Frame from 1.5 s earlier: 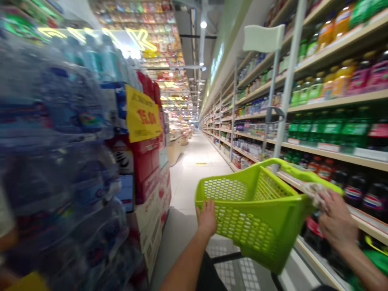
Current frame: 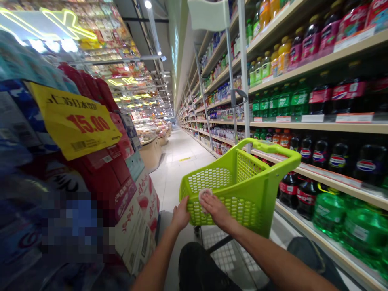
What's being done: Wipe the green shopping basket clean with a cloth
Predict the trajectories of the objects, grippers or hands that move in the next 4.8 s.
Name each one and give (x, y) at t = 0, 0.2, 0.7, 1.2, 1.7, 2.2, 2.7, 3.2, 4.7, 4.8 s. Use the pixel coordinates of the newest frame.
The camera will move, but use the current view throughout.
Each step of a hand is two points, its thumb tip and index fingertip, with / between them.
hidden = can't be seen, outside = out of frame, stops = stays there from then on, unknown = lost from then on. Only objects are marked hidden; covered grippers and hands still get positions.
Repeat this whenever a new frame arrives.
small white cloth: (205, 197) (201, 220) (201, 210) (216, 193) (230, 213) (217, 223) (215, 189) (230, 187) (268, 196) (273, 184)
left hand: (186, 216)/(189, 196) (185, 212)/(186, 194) (185, 199)/(185, 195) (205, 196)/(203, 192) (227, 217)/(224, 215) (222, 224)/(220, 221) (197, 207)/(197, 194) (214, 212)/(215, 191) (227, 210)/(225, 188) (227, 210)/(225, 188)
right hand: (208, 214)/(200, 209) (198, 228)/(192, 223) (206, 220)/(198, 214) (224, 208)/(215, 202) (238, 219)/(227, 205) (228, 231)/(216, 217) (222, 203)/(212, 198) (237, 201)/(228, 197) (279, 199)/(267, 189) (280, 195)/(270, 184)

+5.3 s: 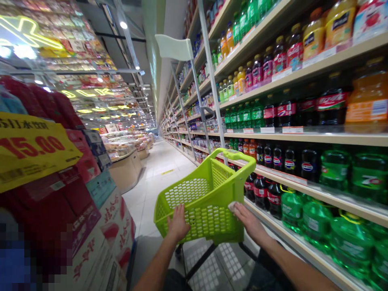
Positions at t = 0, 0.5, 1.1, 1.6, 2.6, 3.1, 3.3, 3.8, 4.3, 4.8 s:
lime green shopping basket cart: (204, 200) (205, 203) (208, 206) (206, 209) (208, 205) (206, 203) (207, 204) (206, 202) stops
small white cloth: (233, 207) (219, 215) (185, 215) (178, 240) (174, 215) (185, 212) (195, 226) (206, 204) (220, 193) (236, 195)
left hand: (185, 227)/(184, 206) (175, 235)/(175, 211) (161, 238)/(165, 215) (176, 250)/(179, 243) (155, 239)/(161, 219) (170, 237)/(174, 214) (173, 237)/(177, 213) (189, 232)/(193, 207) (200, 226)/(204, 203) (203, 227)/(205, 202)
right hand: (243, 215)/(233, 208) (228, 217)/(216, 211) (188, 233)/(178, 230) (184, 228)/(175, 225) (179, 232)/(169, 229) (191, 228)/(181, 223) (200, 232)/(191, 228) (216, 221)/(206, 216) (228, 211)/(219, 204) (244, 207)/(234, 200)

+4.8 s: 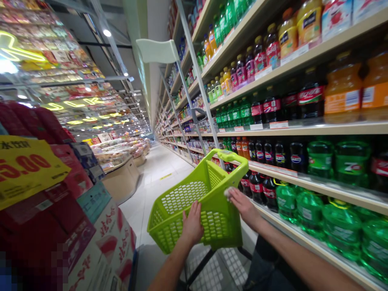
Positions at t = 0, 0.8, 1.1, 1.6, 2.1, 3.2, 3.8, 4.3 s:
lime green shopping basket cart: (198, 204) (198, 207) (199, 210) (202, 211) (201, 210) (204, 208) (206, 203) (205, 204)
small white cloth: (229, 193) (230, 166) (205, 193) (208, 184) (219, 174) (216, 177) (200, 202) (196, 212)
left hand: (198, 229)/(199, 204) (191, 229)/(190, 205) (185, 235)/(185, 210) (182, 239)/(182, 214) (182, 240)/(182, 213) (189, 238)/(186, 213) (202, 208)/(204, 199) (187, 219)/(191, 207)
right hand: (237, 204)/(226, 199) (236, 181)/(227, 172) (217, 194)/(205, 191) (216, 190)/(206, 187) (229, 178)/(218, 174) (222, 188)/(210, 183) (209, 199)/(201, 192) (211, 206)/(201, 199)

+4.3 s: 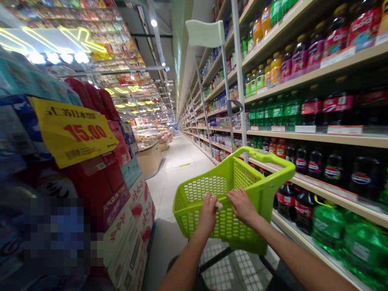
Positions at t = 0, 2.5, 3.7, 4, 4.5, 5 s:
lime green shopping basket cart: (228, 200) (215, 187) (229, 191) (227, 192) (226, 188) (225, 184)
small white cloth: (218, 205) (199, 200) (176, 197) (222, 198) (212, 196) (200, 200)
left hand: (208, 209)/(213, 199) (217, 208)/(213, 200) (183, 195)/(183, 192) (219, 201)/(221, 194) (210, 198)/(211, 190) (200, 202)/(202, 194)
right hand: (234, 204)/(225, 194) (201, 201)/(200, 202) (226, 197)/(220, 193) (229, 192)/(229, 192) (229, 188)/(227, 186) (230, 183)/(229, 182)

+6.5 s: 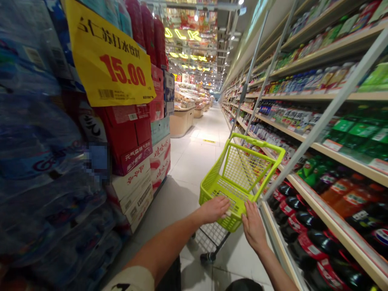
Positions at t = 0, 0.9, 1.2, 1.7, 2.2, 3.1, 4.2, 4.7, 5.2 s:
small white cloth: (224, 213) (225, 207) (225, 205) (221, 201) (228, 204) (235, 208) (215, 206) (232, 225) (225, 227)
left hand: (226, 216)/(231, 207) (227, 209)/(229, 200) (223, 207)/(228, 198) (219, 203)/(226, 195) (225, 207)/(233, 199) (232, 210)/(241, 206) (206, 197)/(205, 190) (208, 213)/(215, 204) (227, 225)/(225, 222)
right hand: (243, 215)/(244, 201) (253, 217)/(260, 205) (258, 217)/(260, 205) (254, 216)/(256, 204) (258, 215)/(256, 204) (263, 217)/(258, 205) (209, 214)/(206, 213) (225, 228)/(220, 226) (232, 235)/(223, 224)

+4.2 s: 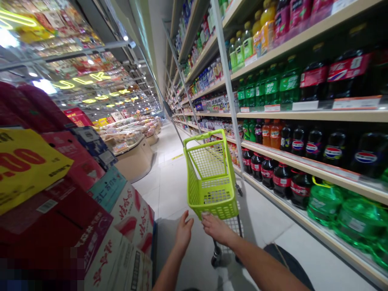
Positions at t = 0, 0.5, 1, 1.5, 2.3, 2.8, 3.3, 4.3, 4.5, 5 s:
small white cloth: (206, 216) (226, 219) (218, 229) (214, 242) (233, 225) (222, 224) (230, 205) (238, 205) (232, 224) (229, 216)
left hand: (191, 216)/(188, 210) (203, 228)/(204, 214) (219, 226)/(217, 224) (214, 227)/(218, 232) (188, 224)/(193, 206) (198, 221)/(205, 205) (202, 217)/(210, 201) (205, 229)/(212, 206) (205, 231)/(212, 209) (202, 232)/(210, 211)
right hand: (204, 229)/(202, 229) (222, 228)/(219, 229) (226, 231)/(214, 229) (218, 243)/(209, 236) (230, 236)/(225, 237) (216, 238)/(213, 238) (231, 222)/(223, 221) (240, 219)/(230, 215) (228, 236)/(222, 233) (228, 237)/(221, 234)

